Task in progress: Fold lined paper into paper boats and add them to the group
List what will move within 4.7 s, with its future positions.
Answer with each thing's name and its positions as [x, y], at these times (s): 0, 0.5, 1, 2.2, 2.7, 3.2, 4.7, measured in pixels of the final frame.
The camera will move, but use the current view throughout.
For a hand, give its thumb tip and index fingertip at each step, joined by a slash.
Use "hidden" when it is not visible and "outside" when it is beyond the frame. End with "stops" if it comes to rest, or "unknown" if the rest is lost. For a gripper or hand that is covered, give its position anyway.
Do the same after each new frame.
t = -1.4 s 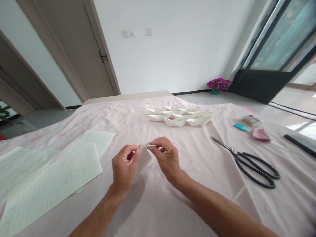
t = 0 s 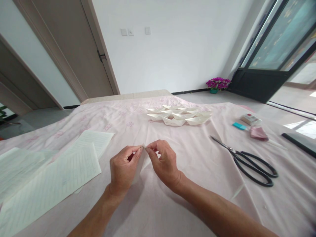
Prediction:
folded lined paper: [141, 162] [141, 163] [141, 164] [142, 165] [142, 165] [142, 167] [147, 173]
left hand: [141, 149]/[141, 149] [142, 148]/[142, 149] [141, 148]/[142, 148] [143, 150]/[143, 151] [142, 149]/[142, 150] [143, 150]/[142, 150] [146, 145]/[146, 150]

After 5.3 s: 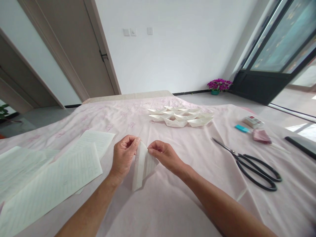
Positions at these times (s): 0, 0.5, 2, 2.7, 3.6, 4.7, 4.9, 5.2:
left hand: [140, 139]/[139, 144] [144, 148]/[148, 146] [150, 162]/[154, 151] [136, 153]/[139, 151] [136, 157]/[143, 152] [135, 169]/[147, 158] [134, 169]/[146, 159] [132, 171]/[143, 162]
right hand: [148, 150]/[148, 152] [151, 145]/[152, 150] [150, 152]/[149, 142] [148, 162]/[143, 145] [154, 156]/[148, 149] [153, 165]/[145, 161] [151, 170]/[147, 168] [151, 170]/[147, 167]

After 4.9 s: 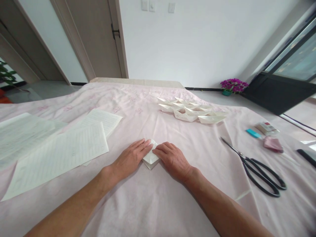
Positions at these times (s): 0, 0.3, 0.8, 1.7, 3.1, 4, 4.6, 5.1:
left hand: [141, 153]/[153, 146] [139, 155]/[150, 148] [138, 159]/[149, 153] [136, 154]/[143, 148] [135, 151]/[140, 148] [133, 158]/[146, 152] [133, 157]/[146, 153] [135, 154]/[147, 152]
right hand: [157, 157]/[154, 154] [157, 157]/[153, 154] [158, 160]/[154, 159] [157, 161]/[153, 160] [157, 161]/[152, 159] [161, 161]/[153, 156] [167, 156]/[157, 152] [162, 154]/[157, 154]

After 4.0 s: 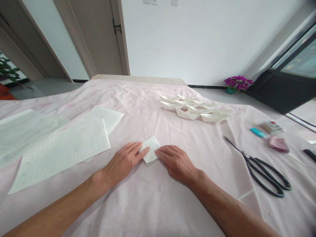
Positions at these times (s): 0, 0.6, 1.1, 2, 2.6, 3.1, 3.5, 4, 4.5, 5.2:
left hand: [135, 155]/[148, 149] [135, 154]/[148, 151] [137, 152]/[149, 149] [154, 145]/[153, 138] [155, 144]/[157, 142] [155, 141]/[155, 147] [155, 141]/[156, 147] [154, 142]/[154, 148] [156, 143]/[154, 145] [152, 141]/[150, 143]
right hand: [163, 158]/[155, 154] [168, 154]/[158, 149] [164, 151]/[159, 151] [163, 150]/[161, 147] [161, 153]/[160, 151] [160, 153]/[160, 153] [160, 153]/[160, 153] [160, 153]/[159, 154] [158, 155]/[158, 153] [164, 153]/[165, 153]

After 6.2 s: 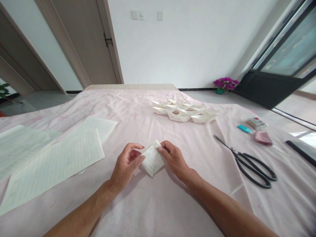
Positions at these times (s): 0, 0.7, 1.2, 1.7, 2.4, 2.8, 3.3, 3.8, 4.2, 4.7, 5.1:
folded lined paper: [152, 159] [153, 152] [146, 141] [145, 142] [145, 144] [147, 145] [148, 145] [147, 146] [146, 144] [148, 143] [149, 143]
left hand: [145, 155]/[142, 149] [143, 153]/[139, 152] [137, 141]/[134, 143] [136, 138]/[132, 141] [136, 139]/[137, 139] [145, 144]/[150, 135] [146, 146]/[151, 136] [143, 145]/[150, 137] [144, 142]/[150, 137] [144, 145]/[150, 137] [148, 150]/[150, 136]
right hand: [158, 148]/[160, 153] [160, 142]/[161, 146] [151, 131]/[153, 135] [150, 131]/[152, 137] [150, 133]/[151, 136] [151, 134]/[152, 134] [153, 135]/[153, 126] [151, 145]/[147, 137] [151, 151]/[145, 149] [152, 160]/[143, 155] [155, 161]/[145, 158]

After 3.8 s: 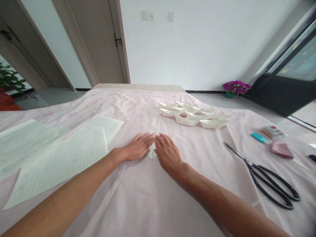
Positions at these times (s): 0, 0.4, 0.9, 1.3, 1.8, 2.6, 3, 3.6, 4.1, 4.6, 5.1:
left hand: [149, 148]/[156, 140] [150, 145]/[156, 140] [149, 148]/[156, 139] [153, 154]/[156, 139] [153, 155]/[156, 139] [136, 158]/[140, 146] [137, 143]/[138, 141] [141, 142]/[138, 141] [144, 140]/[141, 142] [142, 144]/[147, 145] [143, 151]/[149, 146]
right hand: [157, 148]/[153, 139] [156, 155]/[150, 152] [157, 165]/[148, 159] [161, 167]/[151, 162] [159, 150]/[156, 138] [152, 155]/[152, 141] [152, 155]/[152, 141] [152, 155]/[152, 141] [162, 144]/[161, 135] [172, 147]/[160, 139] [162, 151]/[156, 145]

